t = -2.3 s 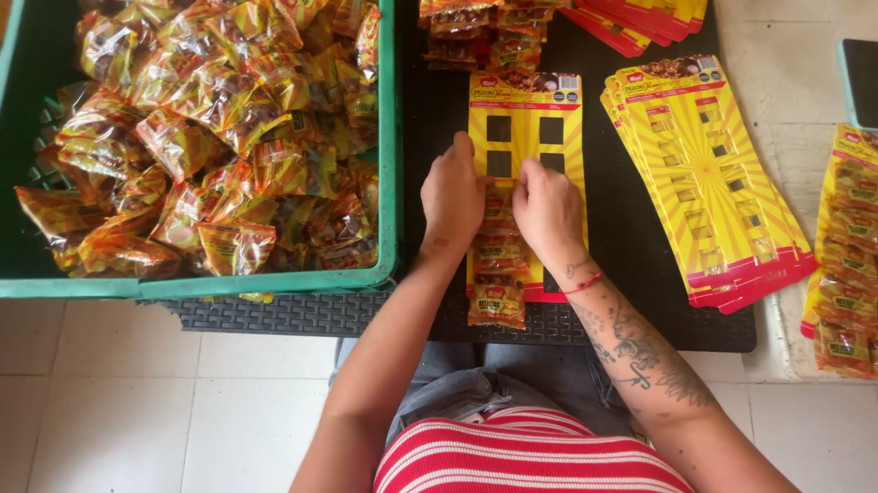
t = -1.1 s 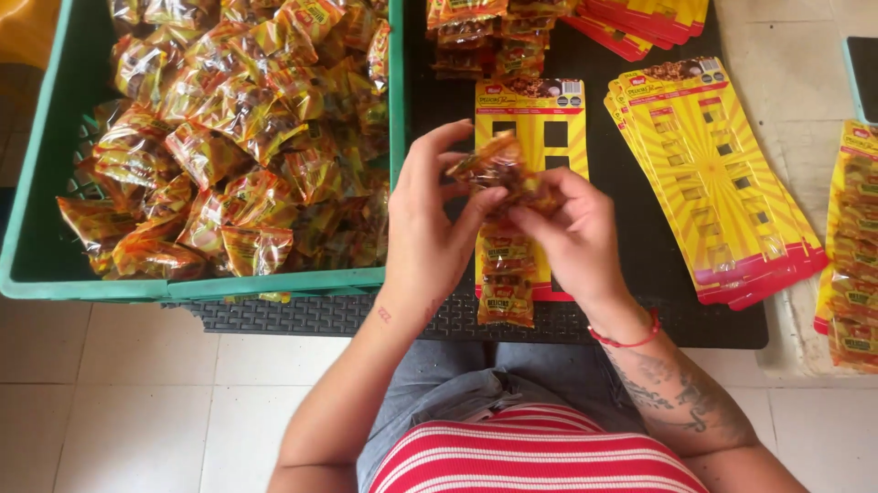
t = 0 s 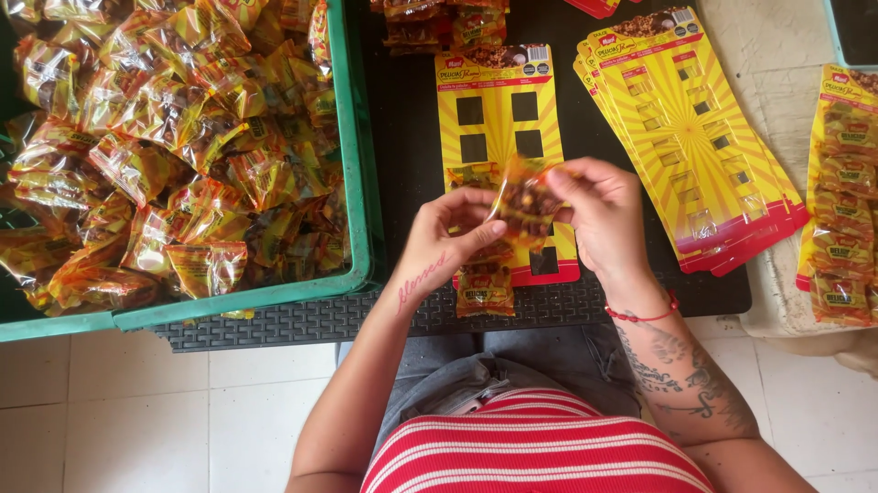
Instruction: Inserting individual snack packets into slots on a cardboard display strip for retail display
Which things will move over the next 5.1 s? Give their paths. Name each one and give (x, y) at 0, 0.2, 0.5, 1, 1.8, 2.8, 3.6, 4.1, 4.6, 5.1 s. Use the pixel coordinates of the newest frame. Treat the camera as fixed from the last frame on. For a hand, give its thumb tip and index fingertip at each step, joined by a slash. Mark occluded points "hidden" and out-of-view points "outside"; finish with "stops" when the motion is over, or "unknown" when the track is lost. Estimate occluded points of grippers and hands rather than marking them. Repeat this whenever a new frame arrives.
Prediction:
orange snack packet: (525, 205) (491, 217) (479, 156) (473, 160) stops
orange snack packet: hidden hidden hidden hidden (519, 202) (471, 112) stops
orange snack packet: hidden hidden hidden hidden hidden hidden (219, 195) (504, 233) (552, 300) (534, 283)
left hand: (513, 228)/(507, 200) (483, 177)/(481, 175) (452, 120)/(449, 103) (279, 186)/(286, 166) (518, 228)/(508, 192) (497, 265)/(494, 248) (231, 217)/(220, 205) (474, 231)/(464, 177) (555, 275)/(552, 275) (513, 241)/(514, 246)
right hand: (552, 171)/(549, 172) (494, 190)/(494, 185) (483, 133)/(483, 132) (445, 198)/(445, 151) (530, 208)/(534, 173) (481, 96)/(480, 95) (524, 186)/(526, 163) (515, 229)/(512, 221) (571, 274)/(579, 246) (536, 263)/(530, 255)

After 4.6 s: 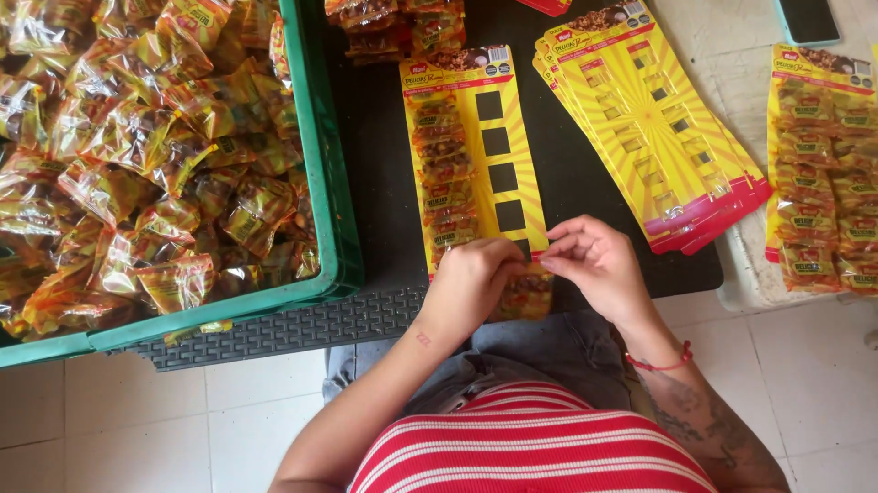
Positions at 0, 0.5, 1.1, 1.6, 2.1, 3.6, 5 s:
orange snack packet: (523, 289) (503, 273) (515, 282) stops
orange snack packet: hidden hidden hidden (462, 231) (530, 227) (488, 248) (488, 248)
orange snack packet: (177, 283) (177, 283) (177, 283) (177, 283) (177, 283) (180, 318) (503, 234)
left hand: (525, 265)/(522, 265) (475, 233)/(476, 237) (253, 222)/(252, 198) (451, 220)/(464, 206) (498, 242)/(496, 244) (160, 304)/(176, 302) (472, 217)/(502, 199)
right hand: (542, 264)/(547, 236) (506, 255)/(499, 247) (501, 290)/(509, 242) (471, 262)/(479, 184) (537, 235)/(554, 221) (494, 241)/(495, 206) (500, 256)/(516, 202)

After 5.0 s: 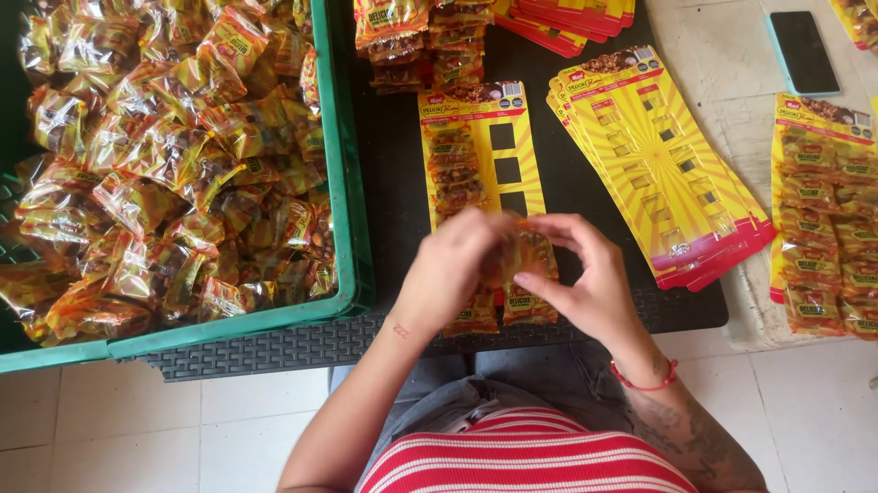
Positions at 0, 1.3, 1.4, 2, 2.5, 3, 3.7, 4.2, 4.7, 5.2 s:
orange snack packet: (519, 255) (509, 221) stops
orange snack packet: hidden hidden (242, 67) (522, 215) (506, 176) stops
orange snack packet: hidden hidden hidden hidden hidden hidden (428, 205) (498, 213) (504, 239) (497, 143)
left hand: (488, 236)/(518, 220) (253, 90)/(255, 86) (288, 94)/(277, 64) (542, 257)/(532, 245) (498, 303)/(490, 266) (276, 167)/(287, 135) (399, 176)/(416, 190) (480, 210)/(473, 204) (497, 221)/(501, 202) (479, 247)/(469, 215)
right hand: (512, 276)/(530, 224) (491, 243)/(486, 209) (497, 234)/(492, 198) (560, 187)/(571, 192) (501, 157)/(500, 149) (489, 197)/(482, 174) (481, 223)/(464, 190) (526, 192)/(526, 193) (494, 226)/(494, 223) (501, 114)/(506, 114)

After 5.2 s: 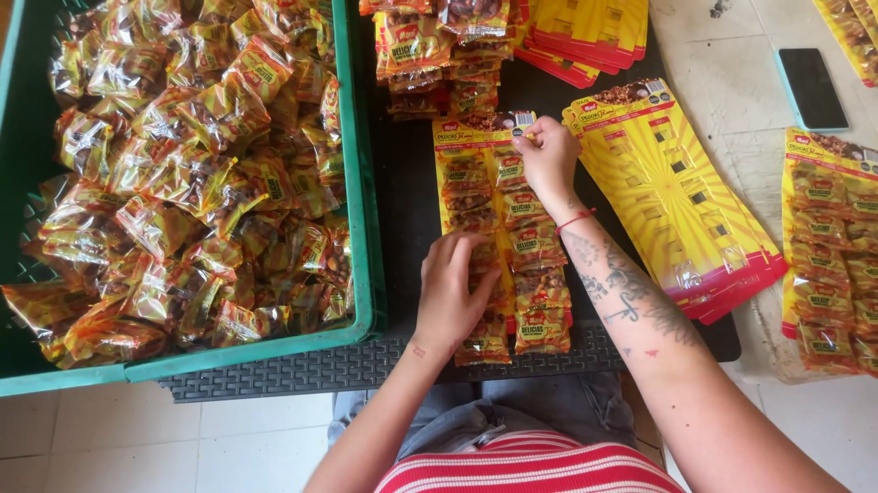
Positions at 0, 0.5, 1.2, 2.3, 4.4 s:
yellow cardboard display strip: (497, 226) (497, 226) (546, 243) (843, 247) (843, 247)
yellow cardboard display strip: (672, 192) (672, 192) (672, 192) (593, 211) (648, 238)
stack of yellow display strips: (671, 201) (671, 201) (671, 201) (594, 222) (657, 229)
orange snack packet: (469, 210) (469, 210) (511, 232) (866, 238) (866, 238)
orange snack packet: (465, 173) (465, 173) (517, 186) (866, 192) (866, 192)
orange snack packet: (542, 331) (542, 331) (572, 371) outside outside
orange snack packet: (540, 292) (540, 292) (575, 323) outside outside
orange snack packet: (534, 248) (534, 248) (584, 269) outside outside
orange snack packet: (525, 208) (525, 208) (587, 219) outside outside
orange snack packet: (512, 167) (518, 166) (566, 179) outside outside
left hand: (495, 272)/(486, 240) (522, 328)/(512, 279) (527, 345)/(527, 292) (542, 374)/(540, 291) (551, 201)/(548, 166)
right hand: (517, 139)/(521, 140) (519, 92)/(537, 91) (555, 291)/(574, 241) (575, 227)/(630, 214) outside

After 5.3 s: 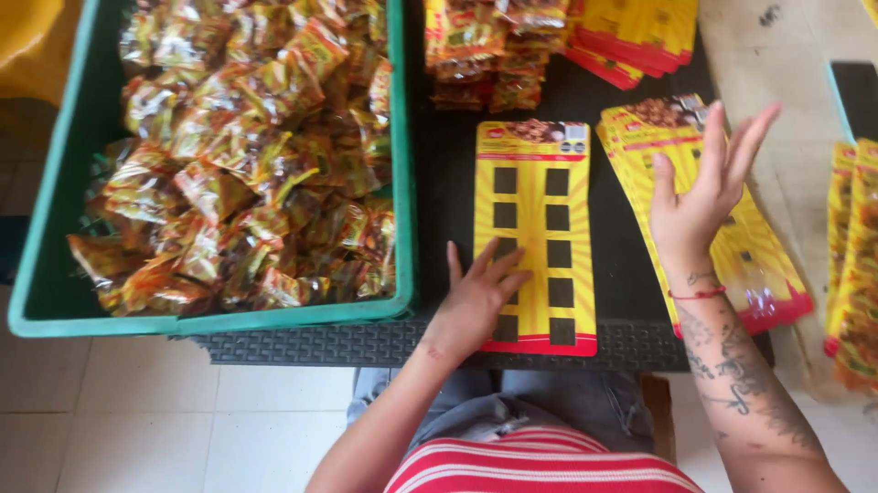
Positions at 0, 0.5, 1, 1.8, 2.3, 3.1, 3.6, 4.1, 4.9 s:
yellow cardboard display strip: (535, 236) (543, 216) stops
orange snack packet: hidden hidden (485, 194) (532, 301) (517, 359) (518, 333) stops
orange snack packet: hidden hidden hidden hidden hidden (230, 169) (349, 168) (518, 280) (520, 292)
left hand: (498, 296)/(531, 277) (551, 319)/(537, 258) (497, 279)/(514, 245) (548, 336)/(528, 285) (536, 343)/(537, 343) (265, 211)/(276, 211) (320, 174)/(299, 146) (492, 263)/(493, 258) (434, 201)/(418, 212)
right hand: (654, 144)/(715, 101) (364, 135)/(359, 138) (487, 178)/(505, 194) (564, 292)/(566, 286) (529, 355)/(529, 334) (492, 356)/(488, 301) (488, 295)/(486, 236) (538, 291)/(542, 213) (494, 288)/(499, 264)

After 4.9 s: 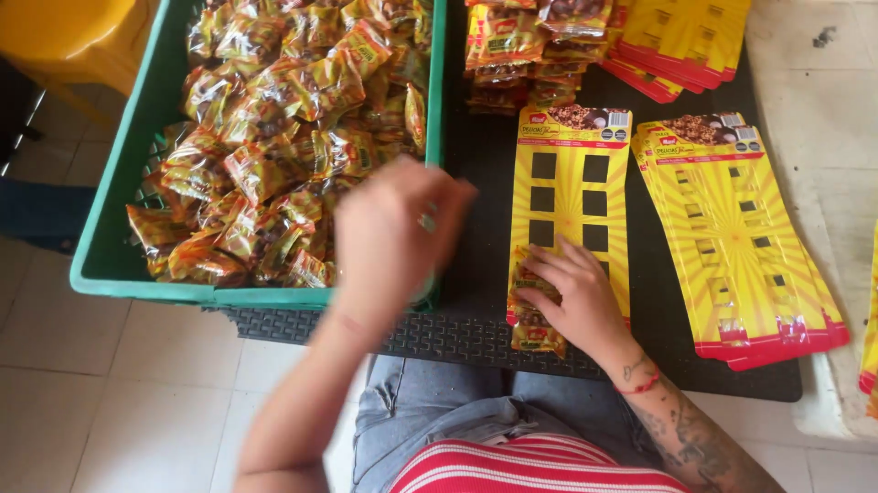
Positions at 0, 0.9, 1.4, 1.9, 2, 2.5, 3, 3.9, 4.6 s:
orange snack packet: hidden (570, 263) (550, 242) (546, 229) (546, 229) (546, 229) (546, 229) (546, 229) hidden
orange snack packet: hidden hidden hidden hidden hidden (552, 236) (563, 263) (548, 196) (548, 196)
left hand: (467, 193)/(451, 203) (528, 244)/(552, 217) (532, 211)/(528, 210) (369, 125)/(378, 92) (325, 119)/(326, 81) (540, 243)/(562, 195) (579, 277)/(571, 237) (356, 66)/(354, 40) (556, 280)/(562, 281)
right hand: (517, 287)/(524, 264) (579, 257)/(576, 254) (561, 221)/(560, 219) (517, 266)/(527, 217) (522, 262)/(534, 221) (553, 238)/(561, 206) (573, 254)/(574, 257) (525, 221)/(535, 177) (570, 233)/(573, 232)

